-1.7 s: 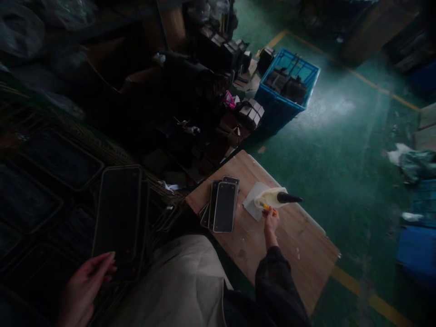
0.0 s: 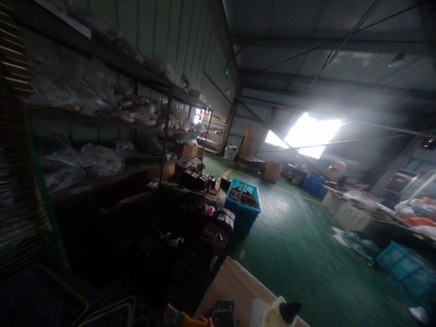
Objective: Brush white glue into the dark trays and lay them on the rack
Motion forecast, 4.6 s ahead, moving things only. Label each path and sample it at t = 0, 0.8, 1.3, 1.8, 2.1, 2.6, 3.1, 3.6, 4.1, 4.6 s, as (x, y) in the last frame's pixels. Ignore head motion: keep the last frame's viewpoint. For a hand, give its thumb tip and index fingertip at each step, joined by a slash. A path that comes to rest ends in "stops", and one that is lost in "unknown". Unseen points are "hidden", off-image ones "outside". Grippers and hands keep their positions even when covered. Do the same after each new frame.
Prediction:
orange-handled glue brush: hidden (179, 322) outside outside outside outside outside outside outside outside

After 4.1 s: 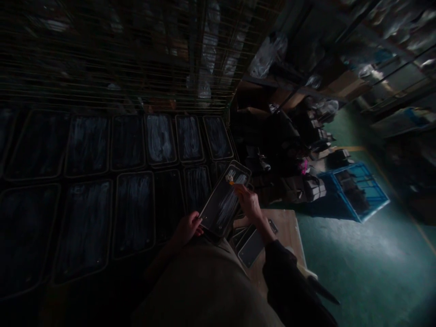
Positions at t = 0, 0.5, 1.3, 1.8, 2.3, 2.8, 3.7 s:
orange-handled glue brush: (235, 184) (227, 218) (227, 232) (257, 194) (239, 221) (227, 222) (253, 180)
right hand: (236, 191)/(233, 186) (236, 216)/(229, 215) (233, 237)/(227, 234) (262, 201)/(259, 195) (245, 230)/(239, 225) (232, 224)/(226, 221) (256, 188)/(251, 182)

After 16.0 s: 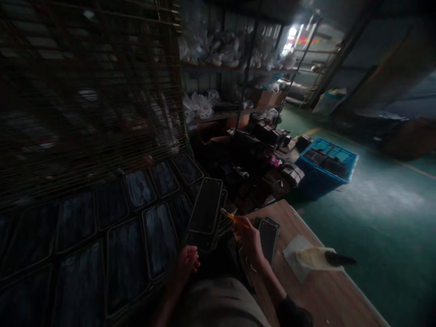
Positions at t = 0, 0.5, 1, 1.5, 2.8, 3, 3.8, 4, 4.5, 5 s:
orange-handled glue brush: (232, 217) (220, 186) (219, 187) (211, 184) (208, 187) (205, 184) (200, 185) (199, 201) (203, 195) (197, 222)
left hand: (199, 250)/(196, 250) (192, 225)/(188, 227) (195, 225)/(189, 228) (195, 232)/(193, 231) stops
right hand: (238, 223)/(235, 219) (224, 191)/(222, 189) (222, 190)/(222, 188) (214, 188)/(211, 187) (208, 193)/(210, 189) (205, 193)/(206, 189) (203, 189)/(198, 188) (202, 206)/(198, 206) (204, 197)/(205, 196) (204, 227)/(200, 225)

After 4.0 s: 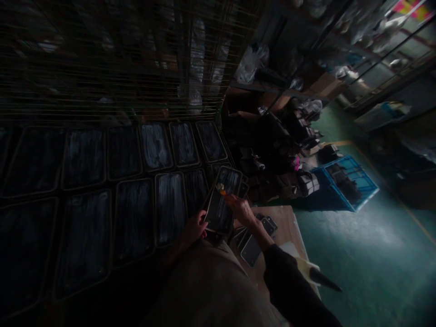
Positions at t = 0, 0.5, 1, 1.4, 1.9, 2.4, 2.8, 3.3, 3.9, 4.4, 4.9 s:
orange-handled glue brush: (225, 193) (232, 189) (219, 216) (224, 232) (238, 213) (238, 204) (244, 178) (253, 211) (256, 206) stops
left hand: (208, 222)/(208, 215) (207, 222)/(209, 215) (207, 222)/(210, 216) (207, 222)/(210, 216) (206, 222)/(210, 215) (208, 221)/(209, 214) (207, 222)/(208, 214) (210, 221)/(208, 213) (205, 218)/(206, 214) (204, 217)/(207, 211) (197, 211)/(200, 207)
right hand: (229, 201)/(223, 198) (234, 192)/(233, 190) (226, 226)/(221, 221) (236, 232)/(231, 231) (247, 216)/(242, 214) (244, 205)/(240, 203) (245, 185)/(241, 181) (256, 226)/(253, 217) (239, 202)/(241, 205) (243, 204)/(238, 208) (237, 202)/(243, 205)

